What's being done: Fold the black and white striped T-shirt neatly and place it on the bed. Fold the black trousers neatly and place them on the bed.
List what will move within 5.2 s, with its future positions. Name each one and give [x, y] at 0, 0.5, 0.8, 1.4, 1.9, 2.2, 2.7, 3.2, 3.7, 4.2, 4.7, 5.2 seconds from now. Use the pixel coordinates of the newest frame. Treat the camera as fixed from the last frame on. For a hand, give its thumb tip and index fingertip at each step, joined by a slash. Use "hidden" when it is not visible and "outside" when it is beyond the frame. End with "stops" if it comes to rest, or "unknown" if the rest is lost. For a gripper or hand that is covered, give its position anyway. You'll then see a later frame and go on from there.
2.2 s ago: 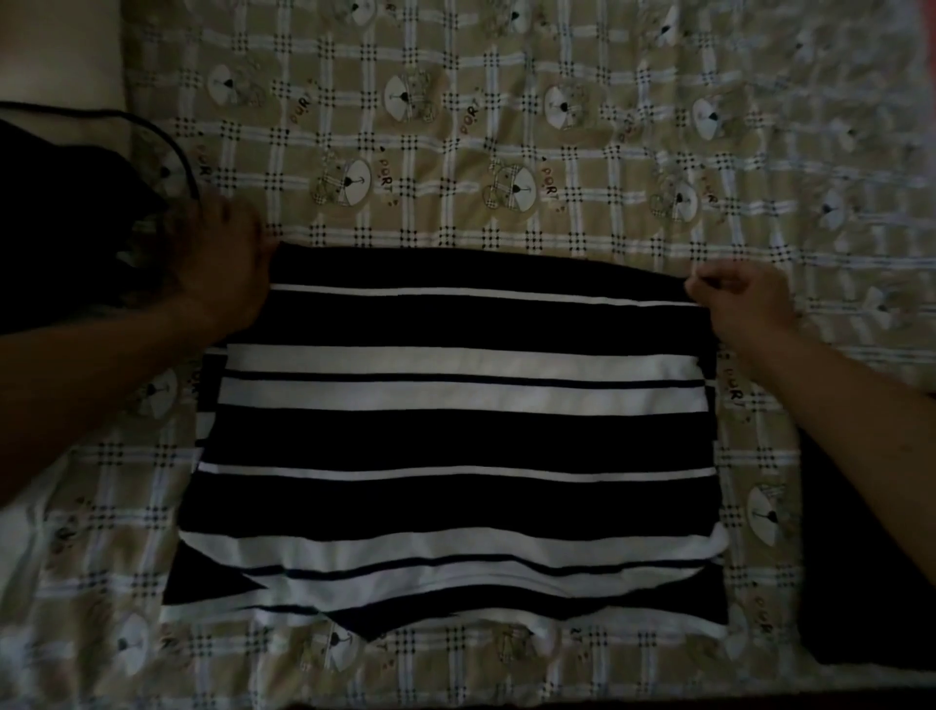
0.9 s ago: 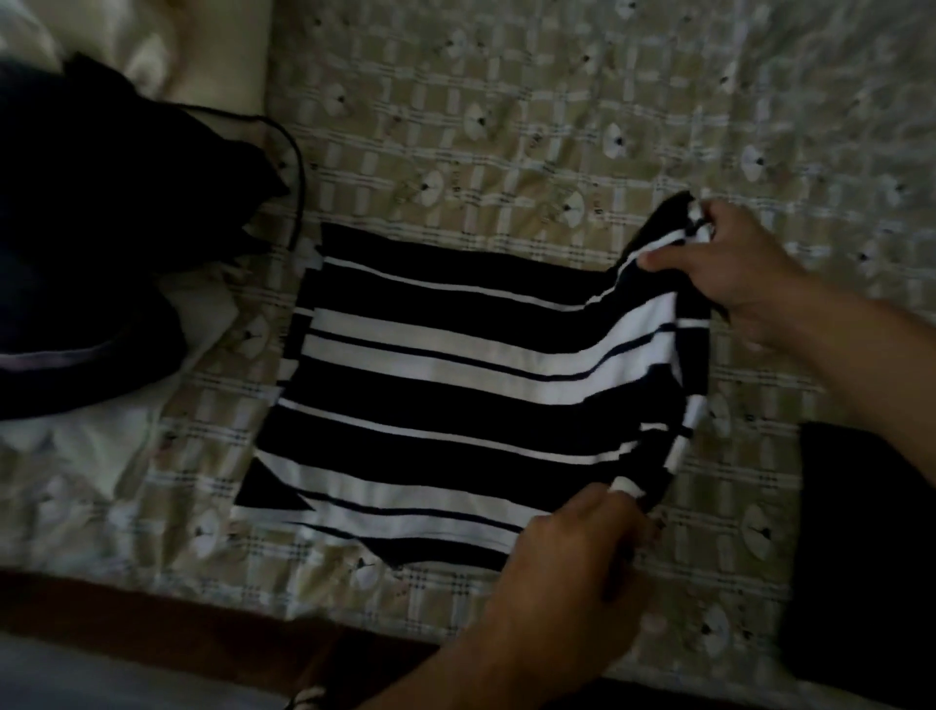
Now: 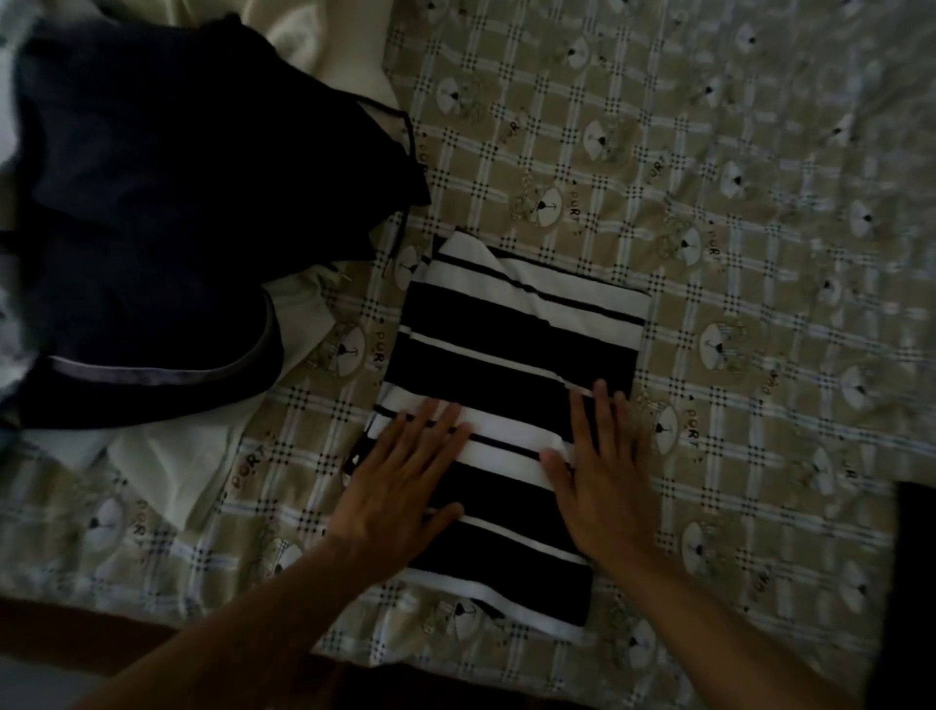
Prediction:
black and white striped T-shirt: [502, 432] [516, 437] [700, 459] outside outside outside outside outside hidden hidden hidden hidden
left hand: [461, 498]/[455, 421] [426, 459]/[423, 405] [549, 445]/[599, 386] outside outside outside outside [905, 613]/[867, 524] [323, 293]/[179, 142] outside unknown
right hand: [548, 445]/[579, 391] [539, 496]/[570, 429] [674, 451]/[705, 363] outside outside outside outside [886, 542]/outside [428, 357]/[482, 241] [174, 208]/[230, 183] unknown

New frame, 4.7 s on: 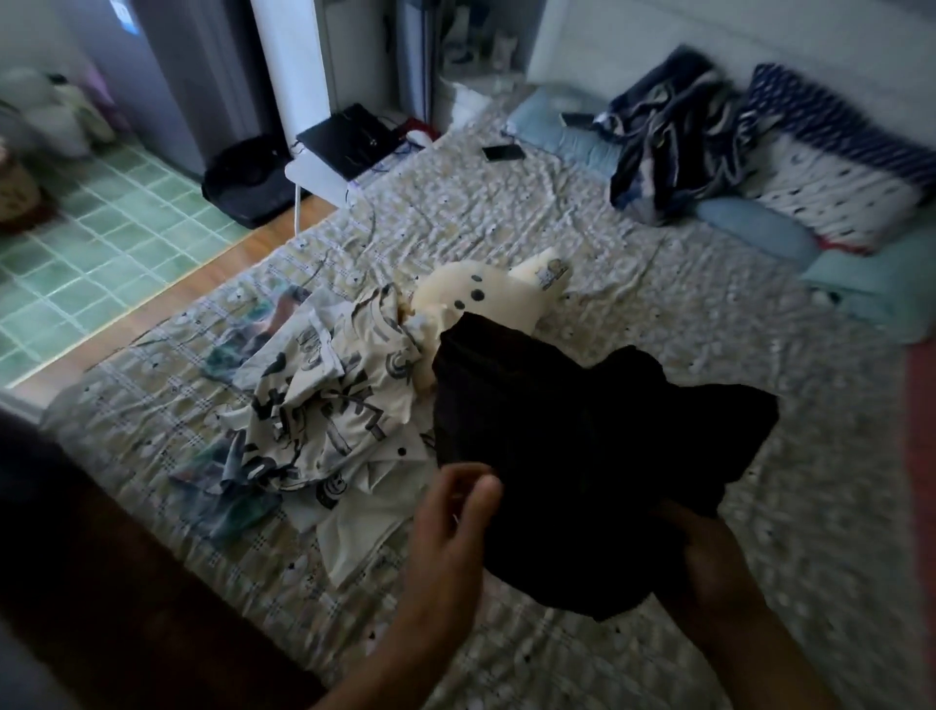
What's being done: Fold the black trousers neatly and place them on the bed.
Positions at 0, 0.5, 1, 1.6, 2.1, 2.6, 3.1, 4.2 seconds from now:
black trousers: [578, 461] outside hidden hidden hidden hidden hidden hidden
left hand: [506, 467]/[506, 467] [826, 344]/[906, 361] unknown
right hand: [663, 529]/[633, 488] outside outside unknown

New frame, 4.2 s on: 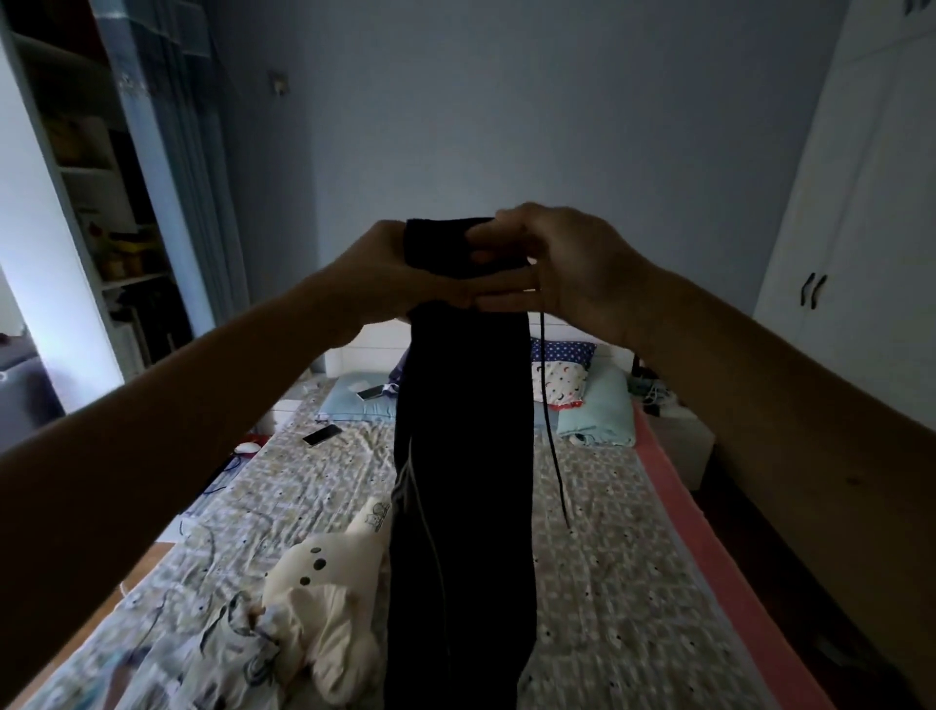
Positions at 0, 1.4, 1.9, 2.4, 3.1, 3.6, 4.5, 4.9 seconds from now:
black trousers: [465, 468] [479, 274] [489, 497] outside outside outside outside outside
left hand: [471, 305]/[478, 262] [410, 112]/[419, 106] unknown
right hand: [489, 222]/[467, 243] [507, 68]/[507, 77] unknown

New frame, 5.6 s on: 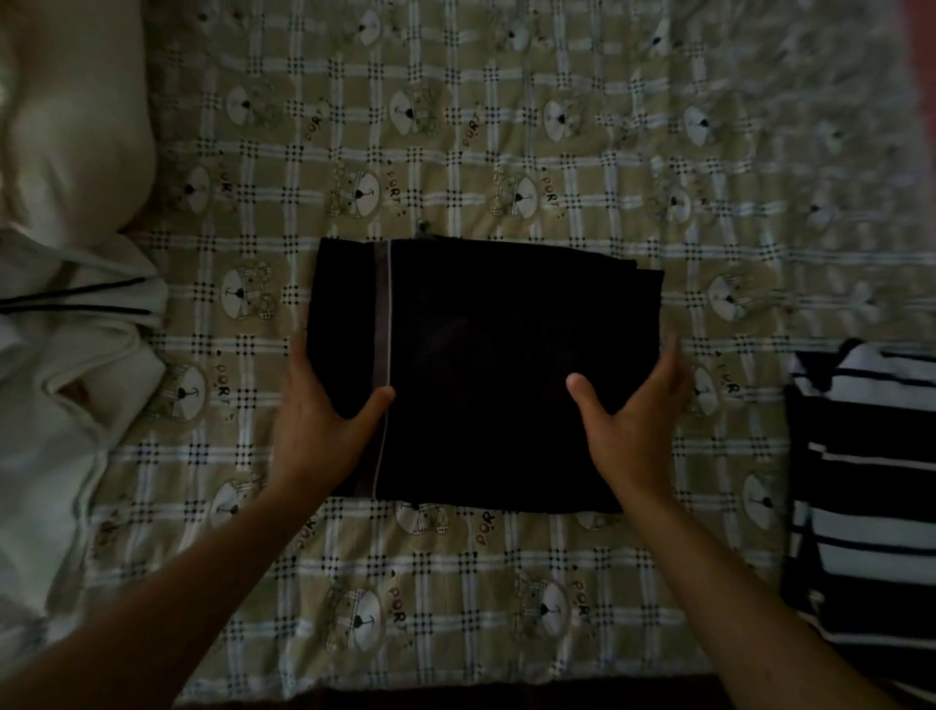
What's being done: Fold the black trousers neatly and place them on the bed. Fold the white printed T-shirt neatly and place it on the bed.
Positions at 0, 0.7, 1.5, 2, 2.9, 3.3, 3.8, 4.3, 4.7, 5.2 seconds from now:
black trousers: [490, 373] [626, 554] [620, 557] [710, 479] stops
left hand: [395, 388]/[315, 327] [542, 599]/[491, 520] [583, 539]/[550, 432] [90, 368]/outside unknown
right hand: [573, 371]/[670, 327] [705, 559]/[750, 509] [656, 487]/[707, 448] [196, 325]/[248, 222] unknown

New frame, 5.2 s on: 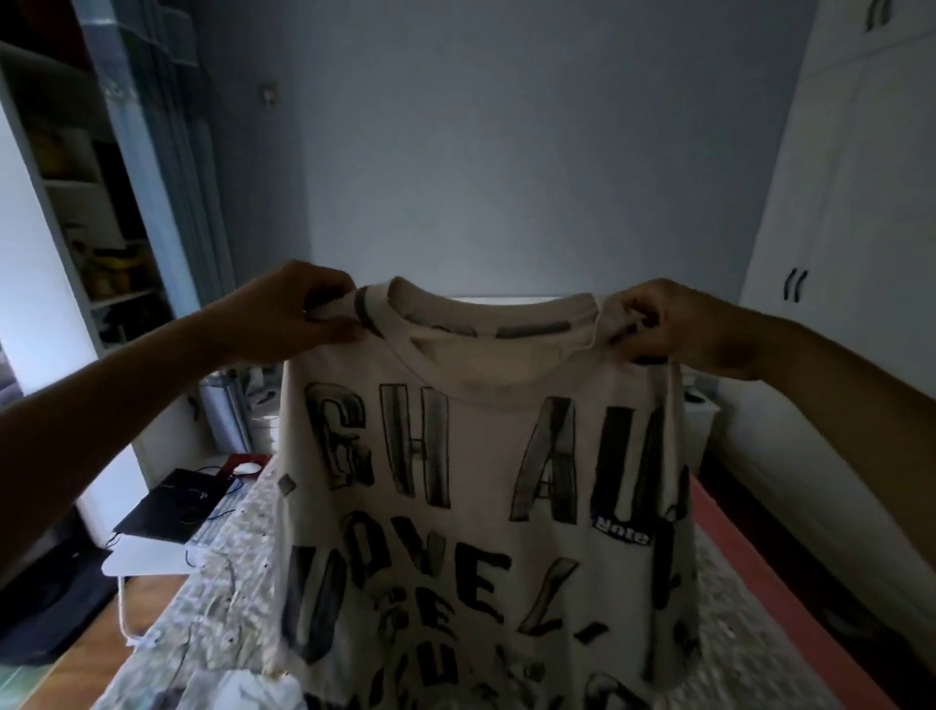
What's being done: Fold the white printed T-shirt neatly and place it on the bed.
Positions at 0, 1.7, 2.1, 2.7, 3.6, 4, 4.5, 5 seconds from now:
white T-shirt with black letters: [483, 527] hidden outside outside outside outside outside outside

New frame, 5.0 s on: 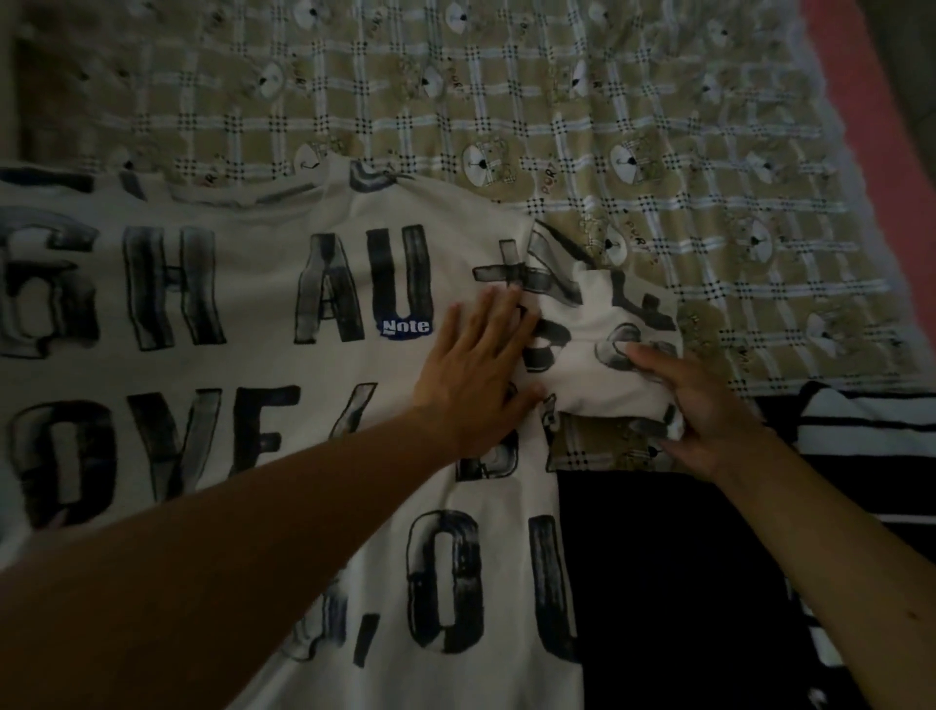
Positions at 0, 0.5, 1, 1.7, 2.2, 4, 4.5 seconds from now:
white T-shirt with black letters: [285, 439] [231, 469] [236, 474] outside outside [292, 460] hidden
left hand: [539, 381]/[526, 304] [478, 526]/[480, 439] outside outside outside unknown
right hand: [619, 339]/[600, 334] [420, 299]/[427, 246] [319, 337]/[358, 263] outside outside [408, 257]/[432, 243] unknown

